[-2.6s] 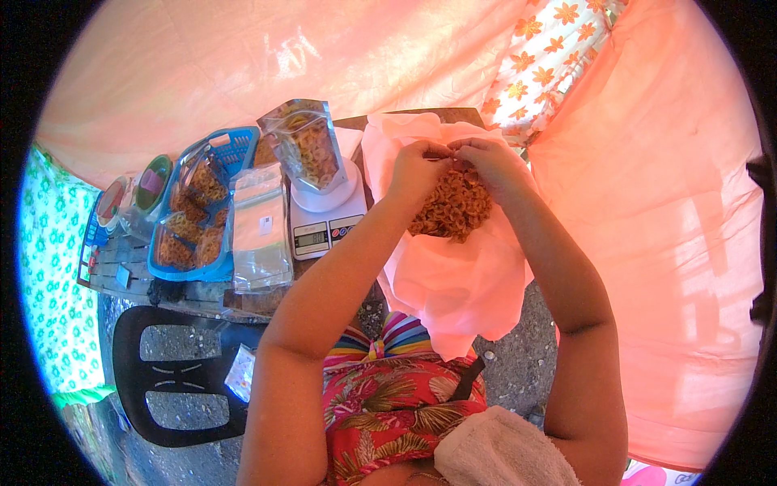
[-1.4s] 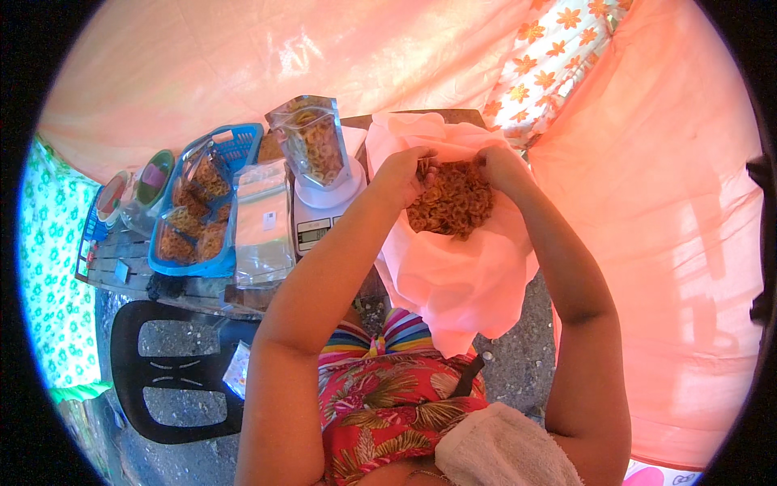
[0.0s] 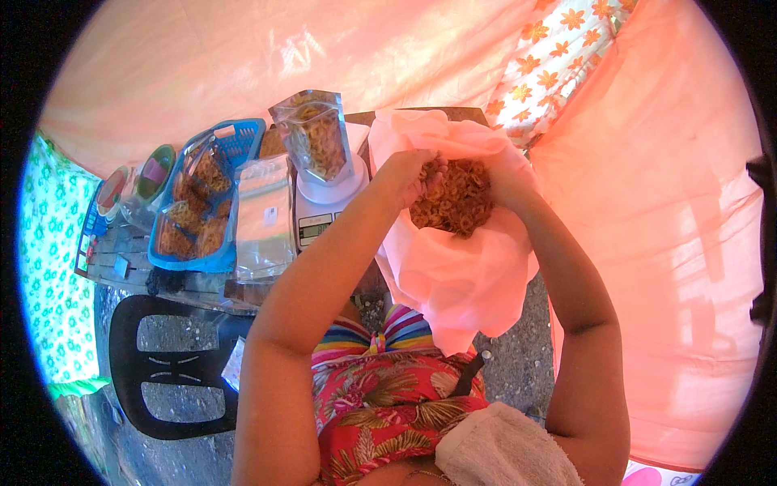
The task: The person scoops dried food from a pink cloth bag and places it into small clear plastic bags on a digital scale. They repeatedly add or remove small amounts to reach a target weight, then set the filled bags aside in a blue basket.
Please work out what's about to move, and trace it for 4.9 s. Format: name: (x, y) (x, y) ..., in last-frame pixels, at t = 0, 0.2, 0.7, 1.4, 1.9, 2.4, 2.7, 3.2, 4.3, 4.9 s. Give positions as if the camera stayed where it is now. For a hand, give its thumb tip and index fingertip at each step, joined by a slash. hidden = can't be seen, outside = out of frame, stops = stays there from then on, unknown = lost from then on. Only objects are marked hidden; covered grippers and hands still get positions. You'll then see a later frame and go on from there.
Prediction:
handful of golden dried chips: (430, 173) (428, 171) (432, 175) (444, 179) (431, 174) (445, 180) (430, 172) (419, 161) (411, 153) (412, 158)
left hand: (433, 151)/(437, 154) (432, 150)/(437, 153) (436, 157)/(440, 155) (454, 156)/(465, 158) (439, 153)/(444, 156) (451, 163)/(456, 161) (438, 154)/(443, 152) (421, 144)/(429, 143) (412, 137)/(421, 136) (417, 142)/(424, 141)
right hand: (475, 163)/(465, 155) (483, 161)/(470, 156) (481, 166)/(470, 155) (467, 167)/(466, 165) (484, 156)/(482, 157) (470, 166)/(469, 163) (468, 177)/(467, 152) (470, 164)/(465, 156) (474, 175)/(464, 169) (479, 174)/(474, 162)

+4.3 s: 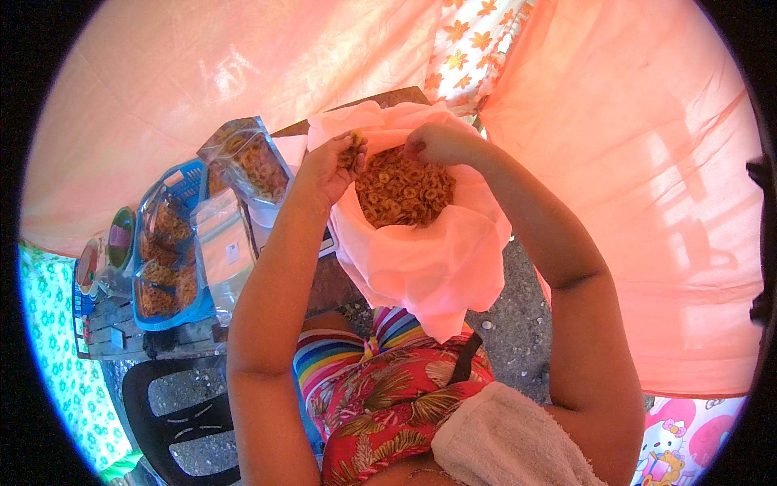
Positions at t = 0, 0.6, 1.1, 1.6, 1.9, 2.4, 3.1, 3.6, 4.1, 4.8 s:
handful of golden dried chips: (351, 153) (354, 157) (362, 163) (386, 165) (373, 165) (370, 160) (379, 160) (385, 161) (300, 99) (211, 122)
left hand: (348, 136)/(357, 132) (355, 139)/(362, 137) (364, 145)/(370, 143) (388, 145)/(398, 146) (374, 146)/(384, 148) (378, 144)/(379, 150) (387, 166)/(385, 159) (392, 143)/(396, 144) (306, 77)/(318, 85) (222, 104)/(226, 106)
right hand: (421, 157)/(411, 153) (423, 156)/(416, 146) (396, 172)/(394, 164) (421, 143)/(417, 140) (426, 157)/(414, 141) (411, 151)/(400, 148) (430, 157)/(419, 148) (410, 148)/(410, 145) (326, 79)/(327, 80) (239, 111)/(238, 105)

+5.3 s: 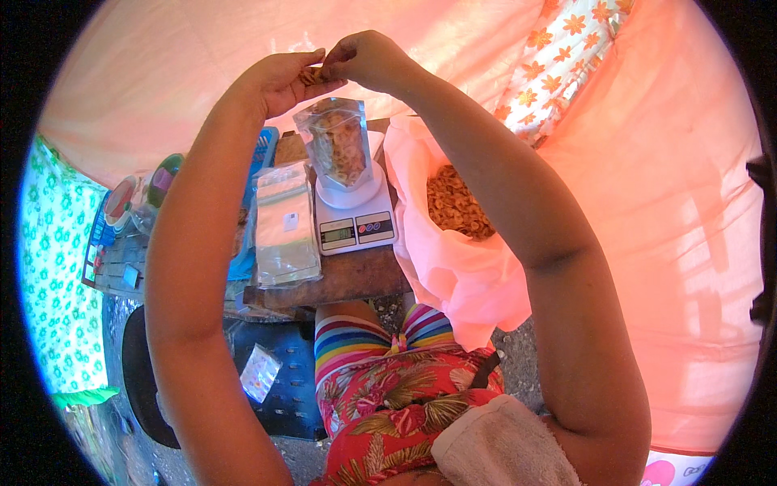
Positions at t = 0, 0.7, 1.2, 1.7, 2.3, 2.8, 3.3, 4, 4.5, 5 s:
handful of golden dried chips: (313, 77) (313, 90) (311, 83) (362, 114) hidden hidden hidden hidden hidden hidden
pinch of golden dried chips: hidden hidden hidden hidden hidden hidden hidden hidden (469, 166) (458, 130)
left hand: (323, 52)/(334, 64) (318, 58)/(325, 67) (313, 49)/(324, 61) (307, 37)/(311, 39) (385, 196)/(389, 189) (391, 219)/(392, 205) (441, 172)/(441, 172) (454, 179)/(458, 175) (466, 169)/(465, 164) (460, 134)/(455, 133)
right hand: (324, 71)/(330, 67) (323, 84)/(328, 78) (320, 91)/(324, 82) (368, 87)/(366, 85) (466, 180)/(461, 174) (490, 161)/(476, 150) (496, 176)/(492, 175) (470, 182)/(460, 176) (479, 165)/(476, 165) (475, 130)/(471, 135)

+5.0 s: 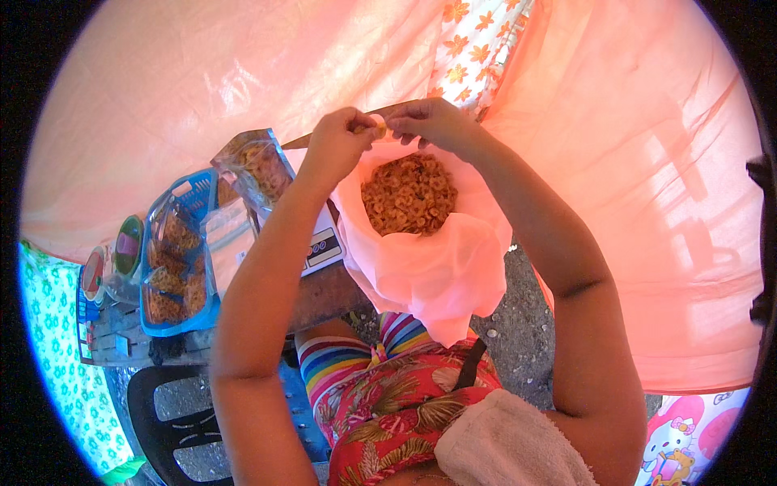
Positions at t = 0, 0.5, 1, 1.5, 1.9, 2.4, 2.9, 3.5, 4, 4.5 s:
pinch of golden dried chips: (378, 129) (338, 97) (237, 137) hidden hidden hidden hidden hidden hidden hidden
left hand: (379, 132)/(375, 132) (315, 97)/(319, 90) (225, 132)/(226, 128) (347, 166)/(350, 161) (384, 193)/(387, 195) (416, 204)/(423, 192) (428, 165)/(433, 168) (422, 157)/(427, 162) (389, 193)/(400, 177) (377, 177)/(381, 176)
right hand: (395, 124)/(393, 129) (338, 100)/(340, 95) (248, 129)/(241, 123) (387, 169)/(387, 167) (412, 201)/(408, 202) (438, 165)/(428, 157) (437, 170)/(433, 165) (434, 157)/(439, 160) (428, 186)/(417, 174) (424, 209)/(417, 196)

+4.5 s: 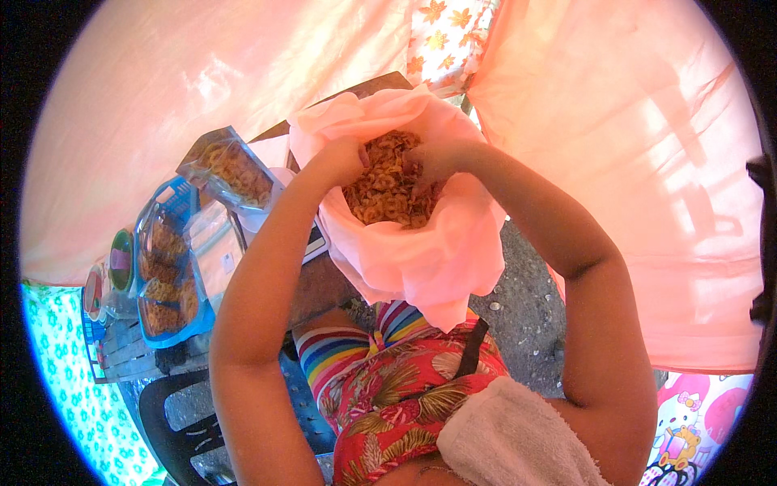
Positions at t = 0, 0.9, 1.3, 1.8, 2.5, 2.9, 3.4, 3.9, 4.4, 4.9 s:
pinch of golden dried chips: hidden hidden (430, 145) (387, 144) hidden hidden hidden hidden hidden hidden
left hand: (358, 159)/(362, 157) (385, 171)/(393, 169) (388, 160)/(391, 153) (380, 144)/(385, 144) (170, 167)/(170, 156) (174, 200)/(170, 190) (313, 218)/(313, 203) stops
right hand: (411, 189)/(402, 175) (422, 155)/(413, 147) (440, 146)/(425, 145) (404, 143)/(399, 138) (213, 116)/(204, 117) (407, 146)/(409, 135) (409, 137)/(400, 135) (421, 146)/(414, 143) (413, 148)/(415, 147) (405, 164)/(397, 155)

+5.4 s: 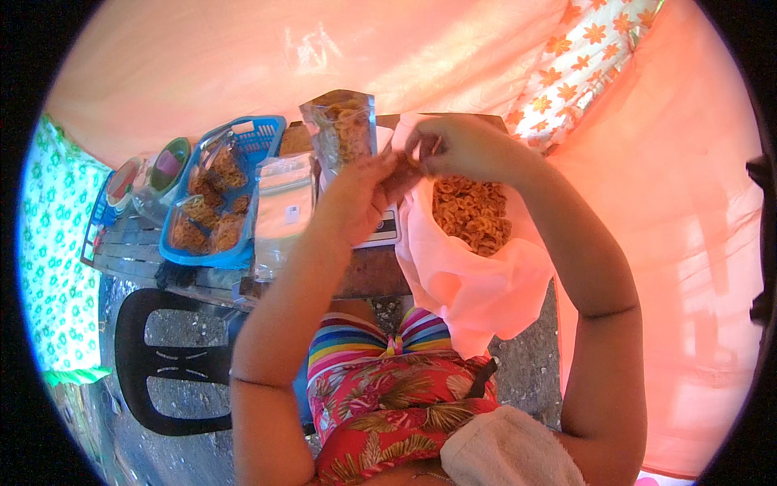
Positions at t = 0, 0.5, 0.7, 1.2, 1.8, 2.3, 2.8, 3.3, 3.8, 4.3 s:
left hand: (386, 149)/(405, 149) (293, 96)/(295, 87) (300, 112)/(301, 106) (315, 119)/(314, 118) (318, 121)/(317, 120) (319, 134)/(318, 127) (295, 148)/(295, 136) (297, 160)/(299, 148) (403, 202)/(405, 187) (467, 186)/(471, 173)
right hand: (427, 164)/(412, 150) (354, 82)/(339, 84) (346, 75)/(335, 74) (379, 117)/(384, 112) (379, 110)/(383, 108) (491, 170)/(493, 173) (471, 204)/(461, 191) (487, 202)/(471, 192) (479, 192)/(473, 186) (478, 163)/(473, 163)

